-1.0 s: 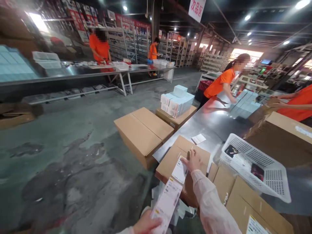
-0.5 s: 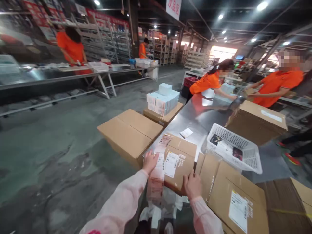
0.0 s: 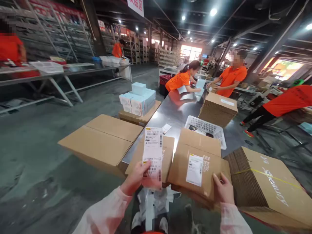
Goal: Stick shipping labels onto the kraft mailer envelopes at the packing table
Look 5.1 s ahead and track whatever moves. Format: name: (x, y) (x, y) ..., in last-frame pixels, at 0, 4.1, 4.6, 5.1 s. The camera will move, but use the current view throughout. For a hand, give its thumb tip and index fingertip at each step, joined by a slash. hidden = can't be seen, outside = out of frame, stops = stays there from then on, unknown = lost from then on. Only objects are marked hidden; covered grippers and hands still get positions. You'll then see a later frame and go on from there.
strip of white shipping labels: (153, 157) hidden (144, 184) (129, 175)

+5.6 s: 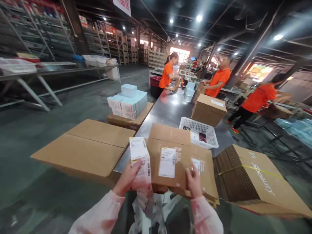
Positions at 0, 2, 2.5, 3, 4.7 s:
strip of white shipping labels: (140, 164) hidden hidden (145, 185) hidden
flat kraft cardboard mailer: (169, 158) hidden hidden (192, 165) (192, 165)
flat kraft cardboard mailer: hidden hidden hidden (141, 161) (167, 154)

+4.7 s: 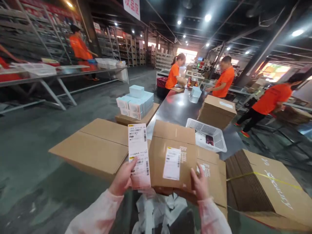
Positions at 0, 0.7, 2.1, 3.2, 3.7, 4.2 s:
strip of white shipping labels: hidden (148, 194) (142, 174) (189, 175) (171, 174) hidden
flat kraft cardboard mailer: (173, 156) (204, 176) (204, 176) hidden (215, 173) (225, 181)
flat kraft cardboard mailer: hidden (150, 164) (157, 162) (214, 172) (191, 175) (198, 166)
right hand: (194, 169)/(196, 162) (146, 191)/(147, 185) (167, 170)/(170, 169) (231, 186)/(229, 182) (219, 177)/(219, 174) (209, 194)/(198, 181)

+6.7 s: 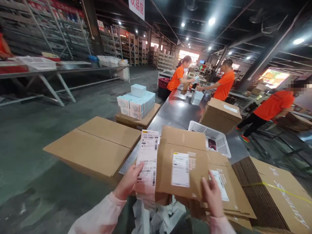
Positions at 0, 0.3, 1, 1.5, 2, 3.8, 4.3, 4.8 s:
strip of white shipping labels: (148, 162) (155, 182) (134, 199) (114, 216) hidden (124, 208) (138, 166) (142, 178)
flat kraft cardboard mailer: (182, 164) (214, 177) (214, 177) (214, 177) (214, 177) hidden hidden hidden
flat kraft cardboard mailer: hidden (148, 168) (148, 168) (148, 168) (156, 168) (208, 173) (208, 173) hidden
flat kraft cardboard mailer: hidden hidden hidden hidden hidden (151, 167) (157, 171) (225, 190)
left hand: (145, 161)/(148, 163) (148, 186)/(151, 185) (137, 200)/(141, 198) (115, 205)/(119, 211) unknown
right hand: (205, 179)/(209, 170) (186, 191)/(188, 173) (148, 169)/(150, 171) (134, 192)/(136, 176) (169, 180)/(173, 175) (141, 172)/(148, 160) (167, 183)/(170, 180) (247, 193)/(251, 189)

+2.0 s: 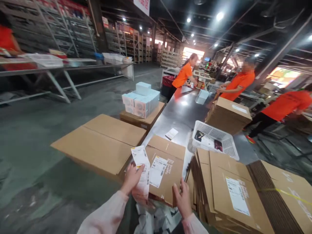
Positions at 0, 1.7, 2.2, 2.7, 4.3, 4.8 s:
strip of white shipping labels: hidden (131, 208) (144, 166) (150, 180) (130, 195) (143, 177)
flat kraft cardboard mailer: (163, 169) (221, 179) (221, 179) hidden hidden hidden
flat kraft cardboard mailer: hidden (157, 167) (163, 171) (235, 195) (219, 162) (219, 162)
flat kraft cardboard mailer: hidden hidden hidden (162, 172) (162, 172) (169, 164)
right hand: (177, 182)/(180, 176) (147, 171)/(153, 159) (174, 184)/(176, 181) (261, 200)/(265, 196) (149, 198)/(145, 188) (180, 181)/(182, 174)

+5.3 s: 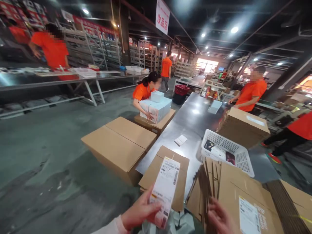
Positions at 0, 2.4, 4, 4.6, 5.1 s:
strip of white shipping labels: (165, 190) (162, 181) (145, 188) (149, 173) (165, 185)
flat kraft cardboard mailer: (166, 175) (249, 215) (241, 203) (241, 203) hidden
flat kraft cardboard mailer: hidden (177, 184) (167, 176) (167, 177) (247, 212)
left hand: (160, 206)/(165, 185) (160, 193)/(161, 185) (148, 177)/(149, 177) (153, 170)/(152, 173) (163, 201)/(164, 188)
right hand: (208, 210)/(207, 199) (247, 224)/(256, 220) (175, 196)/(176, 190) (178, 191)/(181, 186) (242, 220)/(243, 212)

